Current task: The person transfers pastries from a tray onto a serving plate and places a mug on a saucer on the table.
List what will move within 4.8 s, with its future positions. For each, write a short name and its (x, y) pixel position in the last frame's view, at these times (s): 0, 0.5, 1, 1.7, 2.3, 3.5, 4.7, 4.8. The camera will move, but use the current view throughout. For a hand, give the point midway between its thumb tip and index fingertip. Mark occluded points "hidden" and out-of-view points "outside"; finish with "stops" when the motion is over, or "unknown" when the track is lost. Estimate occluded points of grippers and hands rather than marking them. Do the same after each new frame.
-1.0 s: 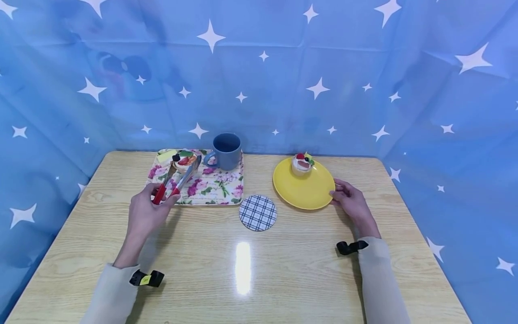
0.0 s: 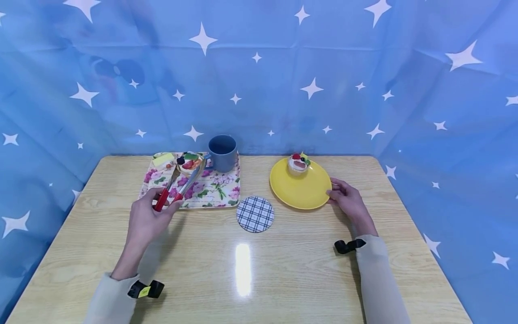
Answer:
metal tongs with red handles: (175, 185) (185, 185) (192, 186) (203, 189) (211, 193) (226, 194) (240, 195) (240, 195)
fruit cupcake with blackberry and green leaf: (189, 165) (198, 165) (206, 166) (217, 169) (226, 174) (242, 176) (256, 178) (256, 179)
left hand: (179, 195) (188, 195) (196, 195) (207, 199) (214, 203) (229, 203) (242, 205) (243, 206)

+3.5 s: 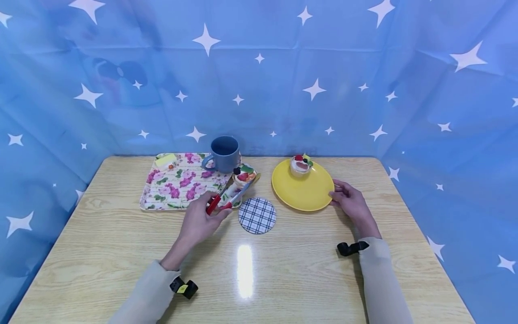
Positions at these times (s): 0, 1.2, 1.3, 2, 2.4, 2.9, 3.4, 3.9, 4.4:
metal tongs with red handles: (228, 195) (242, 196) (242, 196) (250, 196) (255, 196) (260, 197) (266, 197) (275, 197) (284, 195)
fruit cupcake with blackberry and green leaf: (244, 177) (258, 179) (259, 180) (267, 180) (272, 180) (277, 181) (283, 182) (292, 183) (300, 183)
left hand: (231, 204) (245, 206) (245, 207) (252, 205) (256, 204) (261, 206) (267, 206) (275, 205) (284, 204)

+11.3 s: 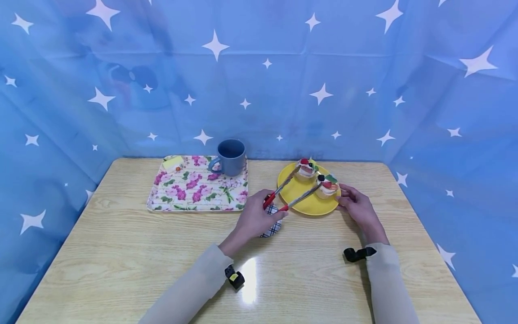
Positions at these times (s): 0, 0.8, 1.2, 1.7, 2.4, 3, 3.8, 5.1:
metal tongs with red handles: (290, 189) (279, 189) (274, 190) (263, 187) (250, 185) (240, 183) (223, 180) (196, 179)
left hand: (288, 203) (278, 203) (272, 203) (262, 201) (249, 198) (240, 197) (222, 192) (197, 191)

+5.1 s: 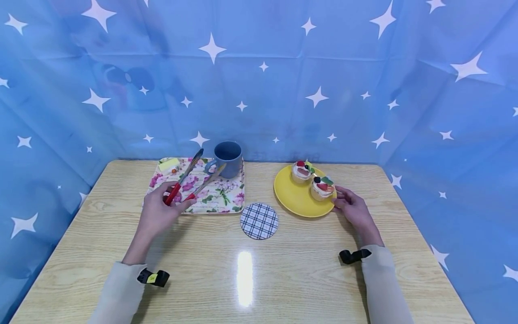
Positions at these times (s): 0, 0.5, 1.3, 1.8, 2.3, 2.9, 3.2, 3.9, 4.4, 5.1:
metal tongs with red handles: (192, 181) (181, 181) (176, 182) (168, 181) (162, 178) (157, 179) (155, 179) stops
left hand: (193, 193) (183, 193) (177, 193) (169, 191) (162, 189) (156, 188) stops

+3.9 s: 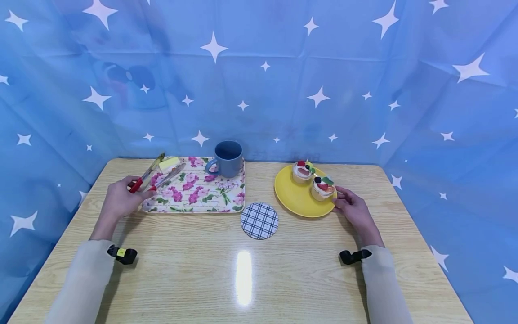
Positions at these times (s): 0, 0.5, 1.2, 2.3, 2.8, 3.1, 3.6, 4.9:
metal tongs with red handles: (153, 176) (153, 177) (152, 178) (155, 179) (156, 181) (158, 182) (159, 185) (167, 183)
pale yellow cake slice: (169, 164) (169, 164) (169, 163) (171, 162) (173, 163) (174, 163) (175, 166) (184, 163)
left hand: (153, 185) (152, 185) (153, 186) (155, 188) (156, 190) (157, 191) (159, 194) (167, 191)

